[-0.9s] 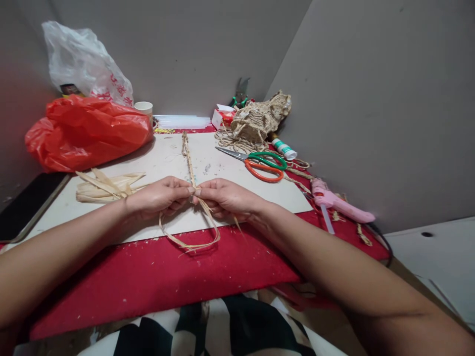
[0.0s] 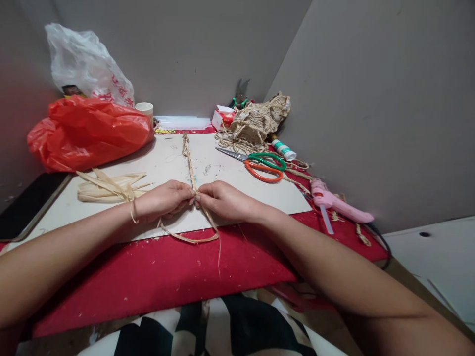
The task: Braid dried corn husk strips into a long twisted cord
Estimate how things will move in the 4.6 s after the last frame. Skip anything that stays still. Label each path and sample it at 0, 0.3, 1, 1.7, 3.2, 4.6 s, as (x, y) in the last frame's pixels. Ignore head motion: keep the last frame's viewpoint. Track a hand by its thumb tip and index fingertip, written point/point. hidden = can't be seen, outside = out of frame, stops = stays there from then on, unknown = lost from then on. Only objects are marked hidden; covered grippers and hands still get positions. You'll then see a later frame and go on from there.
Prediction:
left hand: (195, 195)/(191, 205) (195, 194)/(193, 206) (201, 195)/(194, 208) (201, 193)/(192, 204) (192, 245)/(194, 242) (198, 199)/(195, 209)
right hand: (197, 198)/(197, 209) (201, 197)/(205, 209) (193, 217)/(197, 224) (191, 201)/(198, 205) (192, 200)/(194, 205) (202, 200)/(206, 213)

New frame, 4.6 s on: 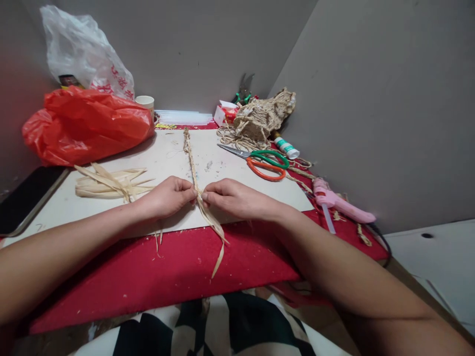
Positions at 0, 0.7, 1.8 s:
right hand: (204, 197)/(207, 210) (203, 236)/(221, 249) (197, 188)/(212, 198)

